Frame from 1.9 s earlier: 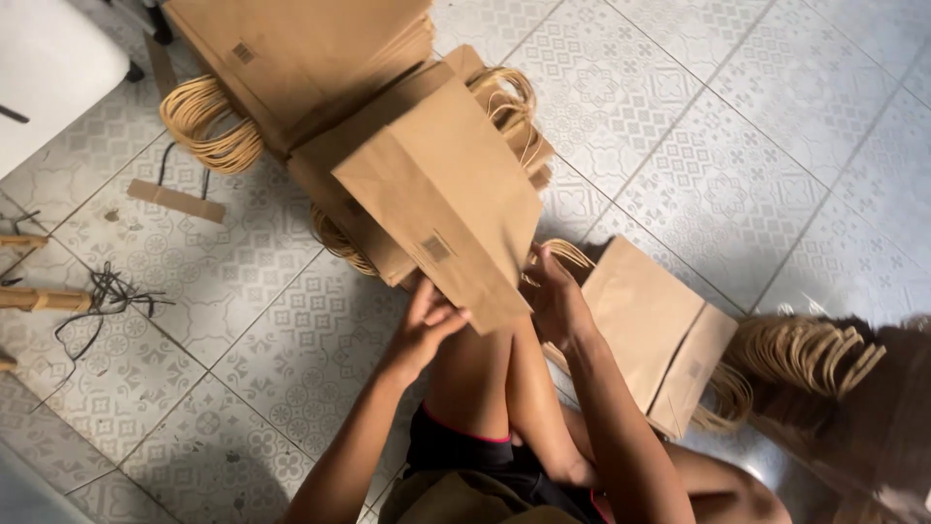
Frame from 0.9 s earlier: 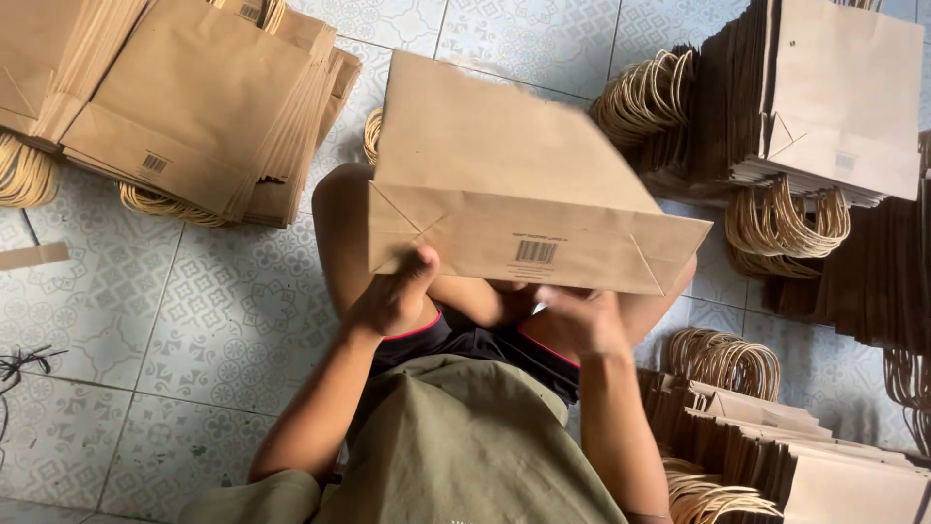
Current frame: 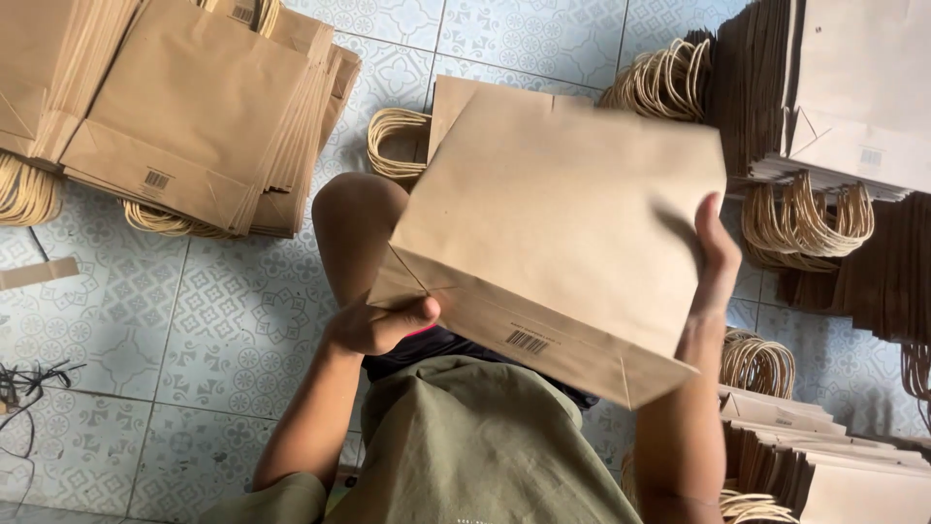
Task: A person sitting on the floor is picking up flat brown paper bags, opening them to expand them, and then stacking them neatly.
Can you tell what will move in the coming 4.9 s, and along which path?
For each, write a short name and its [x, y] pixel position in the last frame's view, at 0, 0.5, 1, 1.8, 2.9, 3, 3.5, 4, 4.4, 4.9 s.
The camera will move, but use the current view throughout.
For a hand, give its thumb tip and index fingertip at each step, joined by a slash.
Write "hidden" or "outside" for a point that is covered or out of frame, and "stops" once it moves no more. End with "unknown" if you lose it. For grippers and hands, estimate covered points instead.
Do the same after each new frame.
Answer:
brown paper bag with handles: [553, 233] [580, 77] [540, 123] [524, 126] [519, 168] [514, 167] [553, 155] [565, 143] [555, 181] [554, 165]
left hand: [430, 309]/[416, 333] [409, 150]/[419, 147] [451, 169]/[442, 120] [491, 124]/[483, 122] [495, 177]/[477, 160] [492, 186]/[479, 168] [499, 218]/[531, 195] [533, 238]/[514, 222] [512, 232]/[519, 230] [498, 199]/[453, 147]
right hand: [721, 218]/[696, 203] [651, 142]/[673, 111] [606, 118]/[628, 106] [645, 130]/[595, 135] [566, 181]/[556, 164] [552, 172]/[546, 170] [639, 92]/[639, 68] [689, 59]/[686, 44] [603, 124]/[603, 115] [726, 183]/[688, 155]

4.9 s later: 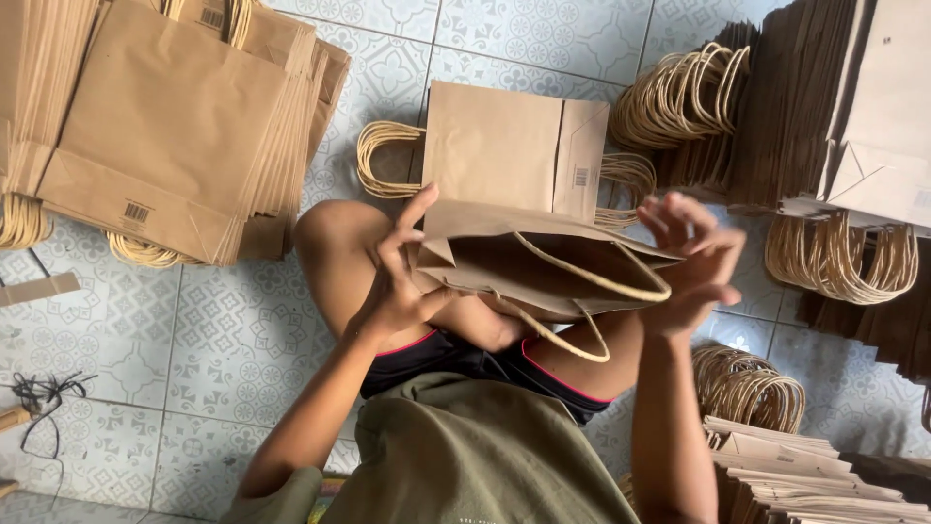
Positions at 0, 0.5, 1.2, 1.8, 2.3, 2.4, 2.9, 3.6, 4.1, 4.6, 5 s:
brown paper bag with handles: [538, 259] [523, 258] [531, 181] [497, 138] [510, 173] [528, 189] [505, 305] [514, 170] [512, 170] [511, 169] [508, 159]
left hand: [476, 290]/[422, 243] [488, 266]/[441, 231] [466, 196]/[431, 157] [457, 214]/[445, 216] [328, 195]/[386, 171] [275, 200]/[358, 138] [276, 236]/[331, 224] [386, 154]/[354, 121] [446, 165]/[422, 153] [456, 159]/[426, 173] [453, 144]/[414, 150]
right hand: [734, 303]/[697, 245] [657, 340]/[652, 280] [561, 219]/[601, 194] [647, 232]/[637, 195] [584, 271]/[591, 248] [599, 280]/[606, 259] [583, 340]/[592, 324] [588, 187]/[621, 167] [567, 186]/[601, 180] [562, 173]/[593, 195] [557, 174]/[585, 201]

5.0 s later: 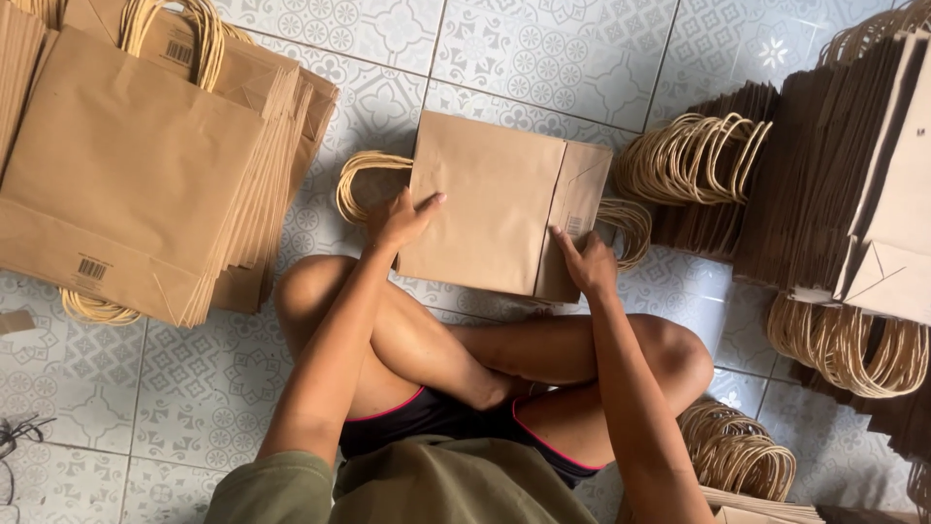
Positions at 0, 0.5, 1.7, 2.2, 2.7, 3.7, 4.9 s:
brown paper bag with handles: [502, 207] [466, 219] [485, 264] stops
brown paper bag with handles: [131, 175] [131, 175] [161, 232] [286, 271] [472, 432] outside [526, 427]
left hand: [445, 196]/[402, 190] [379, 200]/[356, 170] [152, 358]/[158, 346] [292, 400]/[301, 360] outside outside [337, 511]/[379, 508]
right hand: [553, 229]/[579, 252] [568, 230]/[587, 231] [235, 171]/[233, 167] [388, 251]/[418, 195] outside/[591, 512] outside outside

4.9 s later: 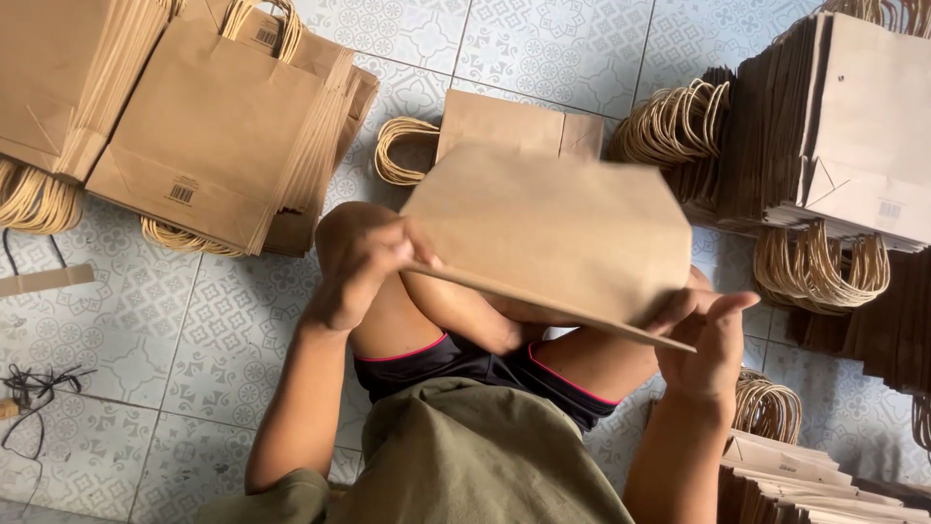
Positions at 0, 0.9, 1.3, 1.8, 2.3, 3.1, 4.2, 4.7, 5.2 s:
brown paper bag with handles: [545, 240] [560, 130] [532, 178] [538, 178] [530, 190] [527, 244] [564, 234] [546, 242] [567, 182]
left hand: [401, 246]/[430, 267] [445, 187]/[453, 185] [470, 165]/[448, 131] [496, 157]/[484, 140] [497, 162]/[500, 134] [526, 309]/[527, 247] [489, 306]/[491, 304] [499, 280]/[517, 243] [487, 234]/[460, 198]
right hand: [758, 302]/[673, 339] [643, 130]/[662, 119] [597, 174]/[607, 170] [611, 164]/[599, 154] [589, 191]/[582, 180] [563, 210]/[579, 215] [649, 197]/[658, 131] [602, 205]/[601, 196] [778, 211]/[736, 178]

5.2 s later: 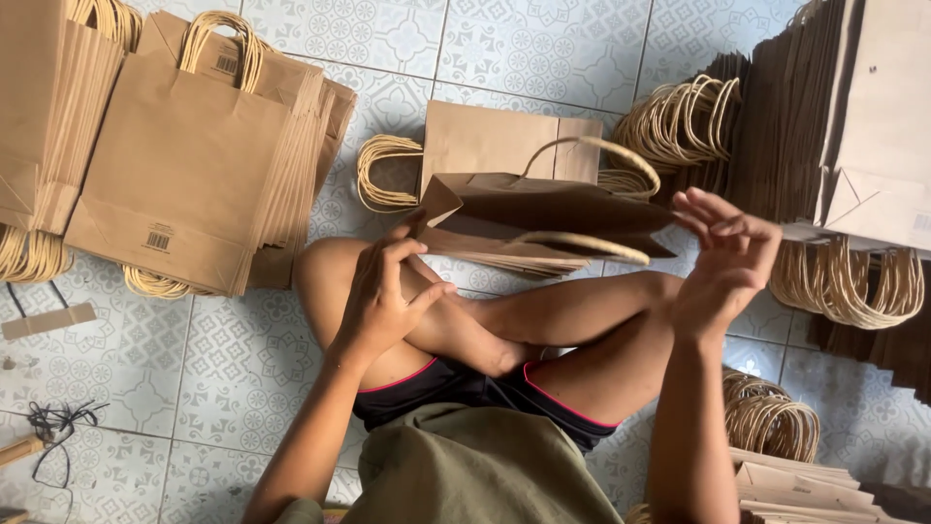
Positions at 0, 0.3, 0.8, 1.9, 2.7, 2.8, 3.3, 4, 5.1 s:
brown paper bag with handles: [541, 221] [541, 212] [522, 185] [479, 209] [459, 293] [473, 274] [513, 182] [509, 178] [482, 214]
left hand: [453, 287]/[419, 253] [466, 241]/[442, 193] [448, 220]/[426, 225] [244, 200]/[356, 146] [262, 226]/[288, 225] [268, 222]/[286, 215] [359, 166]/[344, 144] [439, 192]/[426, 170] [428, 203]/[432, 184]
right hand: [767, 284]/[726, 228] [594, 251]/[625, 224] [553, 228]/[572, 210] [533, 317]/[536, 286] [545, 326]/[558, 307] [571, 295]/[592, 268] [599, 194]/[622, 174] [570, 205]/[602, 182] [518, 207]/[532, 173]

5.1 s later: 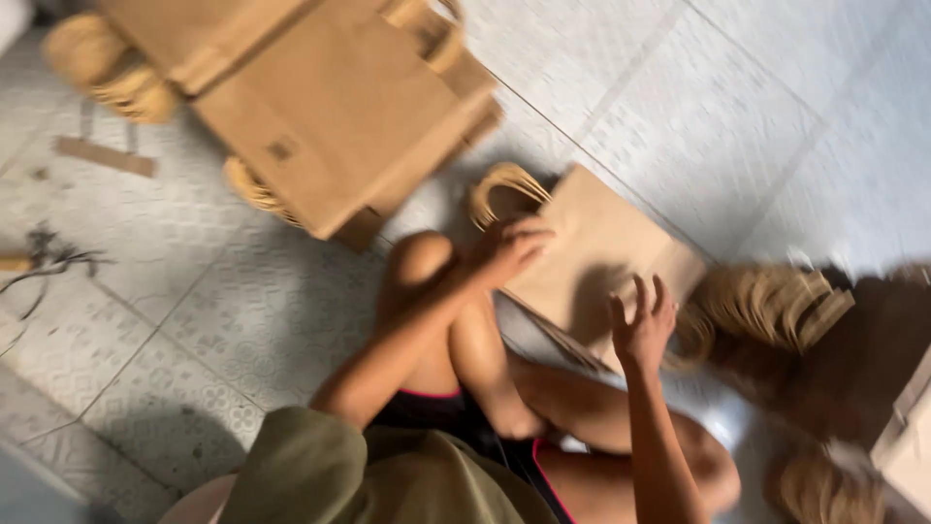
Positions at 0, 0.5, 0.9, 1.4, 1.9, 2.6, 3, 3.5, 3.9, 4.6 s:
brown paper bag with handles: [327, 114] [327, 114] [327, 114] [347, 146] [359, 168] [667, 335] [633, 350] [691, 367] [698, 387] [676, 366]
left hand: [540, 251]/[554, 238] [335, 277]/[308, 252] [347, 267]/[318, 240] [315, 233]/[326, 236] [388, 270]/[392, 257] [569, 344]/[565, 367] [557, 376]/[555, 396] [606, 354]/[586, 388] [612, 372]/[611, 370] [597, 373]/[592, 356]
right hand: [610, 297]/[637, 276] [492, 181]/[501, 152] [457, 153]/[469, 121] [461, 158]/[474, 124] [527, 196]/[539, 185] [732, 373]/[776, 363] [640, 411]/[662, 390] [666, 451]/[646, 428] [641, 423]/[636, 413] [699, 466]/[681, 455]

